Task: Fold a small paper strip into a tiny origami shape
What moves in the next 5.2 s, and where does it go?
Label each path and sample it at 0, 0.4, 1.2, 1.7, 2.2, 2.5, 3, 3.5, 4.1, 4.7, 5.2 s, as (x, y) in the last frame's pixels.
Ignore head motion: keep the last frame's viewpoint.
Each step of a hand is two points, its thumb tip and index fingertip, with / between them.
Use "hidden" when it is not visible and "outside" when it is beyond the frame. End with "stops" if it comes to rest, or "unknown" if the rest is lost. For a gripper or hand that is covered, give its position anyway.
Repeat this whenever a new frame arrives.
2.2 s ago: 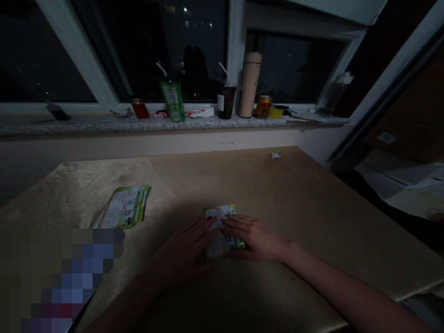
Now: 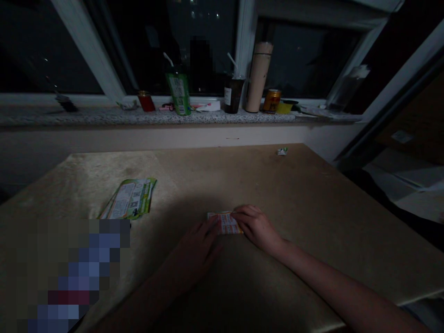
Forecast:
left hand: (221, 246)/(223, 227) (220, 246)/(220, 226) (219, 245)/(221, 227) (215, 237)/(220, 227) (213, 236)/(219, 226) (211, 227)/(218, 219) (219, 231)/(220, 212) (215, 233)/(219, 212) (216, 233)/(218, 212) (203, 234)/(212, 216) (226, 252)/(231, 228)
right hand: (238, 221)/(229, 218) (237, 222)/(229, 216) (238, 222)/(234, 221) (236, 225)/(230, 217) (235, 227)/(229, 217) (235, 228)/(230, 217) (235, 230)/(230, 218) (239, 233)/(233, 218) (224, 233)/(230, 216) (241, 230)/(233, 216) (237, 241)/(229, 218)

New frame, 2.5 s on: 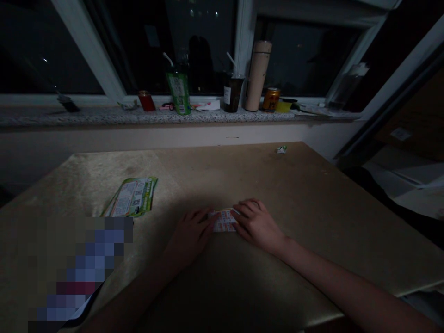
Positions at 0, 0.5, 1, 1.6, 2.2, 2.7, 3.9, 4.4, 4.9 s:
small printed paper wrapper: (225, 220) (225, 220) (225, 221) (224, 221) (224, 222) (225, 221) (225, 221) (229, 225) (231, 228)
left hand: (211, 224)/(218, 216) (219, 227)/(220, 209) (216, 229)/(220, 210) (216, 230)/(218, 209) (204, 230)/(212, 213) (226, 247)/(231, 224) (216, 237)/(222, 232) (220, 225)/(219, 216) (226, 234)/(223, 216)
right hand: (235, 225)/(230, 214) (236, 226)/(230, 215) (239, 229)/(233, 215) (224, 230)/(230, 213) (241, 227)/(233, 213) (238, 237)/(230, 215) (236, 237)/(230, 234) (233, 217)/(232, 224) (233, 220)/(233, 224)

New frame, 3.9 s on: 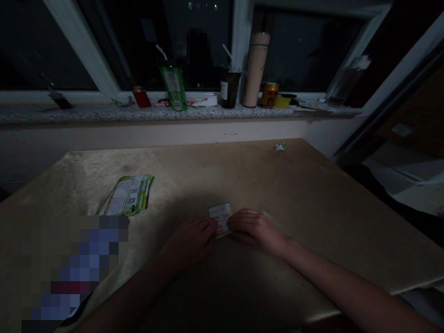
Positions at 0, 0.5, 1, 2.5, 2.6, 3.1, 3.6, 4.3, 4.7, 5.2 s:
small printed paper wrapper: (221, 219) (225, 223) stops
left hand: (212, 235)/(218, 230) (216, 223)/(215, 214) (222, 232)/(219, 214) (219, 231)/(226, 226) (219, 231)/(226, 227) (219, 227)/(216, 230) (220, 227)/(222, 231) stops
right hand: (232, 235)/(225, 232) (229, 216)/(228, 223) (229, 218)/(229, 222) (229, 217)/(230, 221) (229, 217)/(230, 221) (229, 217)/(232, 220) (229, 217)/(230, 220) (229, 218)/(231, 221) (229, 217)/(232, 225) (230, 224)/(233, 225)

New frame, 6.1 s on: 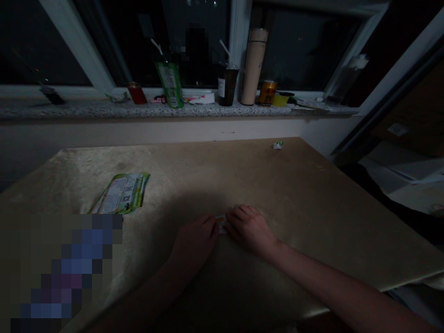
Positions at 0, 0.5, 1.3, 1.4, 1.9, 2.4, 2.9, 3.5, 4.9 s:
small printed paper wrapper: (223, 225) (222, 224) (222, 223) (223, 222) (222, 223) (222, 221) (223, 222) (217, 216) (222, 221)
left hand: (216, 225)/(217, 227) (210, 244)/(220, 232) (223, 251)/(225, 233) (223, 251)/(226, 233) (209, 253)/(220, 237) (213, 250)/(220, 239) (213, 249)/(219, 235) (203, 225)/(206, 205) (202, 232)/(218, 227)
right hand: (226, 225)/(229, 222) (226, 227)/(229, 224) (230, 236)/(221, 231) (233, 244)/(223, 237) (238, 252)/(225, 239) (232, 255)/(222, 236) (249, 237)/(239, 230) (222, 226)/(214, 210) (231, 235)/(225, 235)

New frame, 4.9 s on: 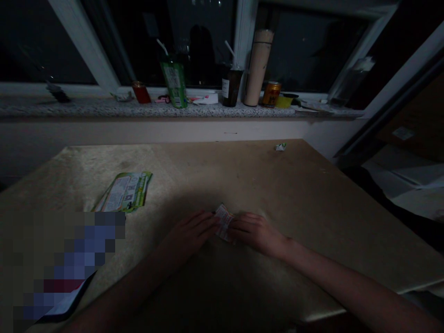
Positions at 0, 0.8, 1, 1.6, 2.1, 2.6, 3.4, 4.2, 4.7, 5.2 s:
left hand: (203, 232)/(220, 228) (214, 258)/(225, 237) (213, 259)/(225, 238) (212, 254)/(225, 233) (213, 255)/(225, 232) (212, 256)/(223, 231) (215, 249)/(225, 235) (216, 249)/(223, 235) stops
right hand: (233, 236)/(227, 236) (234, 241)/(229, 236) (229, 234)/(231, 232) (226, 220)/(231, 221) (225, 220)/(231, 221) (226, 218)/(230, 221) (230, 217)/(230, 214) (238, 237)/(229, 228) (241, 235)/(233, 224) (236, 252)/(222, 230)

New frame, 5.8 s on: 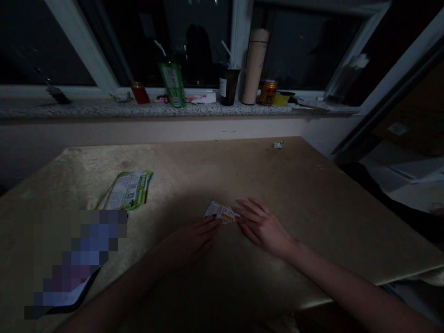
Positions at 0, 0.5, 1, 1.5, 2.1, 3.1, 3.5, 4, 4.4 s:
small printed paper wrapper: (221, 213) (220, 212) (218, 217) (225, 224) (227, 219) (219, 220) (219, 219) (223, 220) (224, 220)
left hand: (213, 243)/(222, 229) (214, 238)/(220, 229) (217, 233)/(221, 227) (216, 218)/(219, 221) (215, 233)/(223, 226) (216, 251)/(222, 221) (217, 254)/(221, 220) (216, 250)/(222, 217) (216, 244)/(224, 216)
right hand: (242, 226)/(234, 222) (240, 227)/(233, 223) (233, 226)/(224, 221) (226, 229)/(223, 212) (226, 217)/(220, 212) (229, 229)/(215, 218) (228, 243)/(216, 218) (230, 236)/(217, 219) (227, 220)/(227, 211)

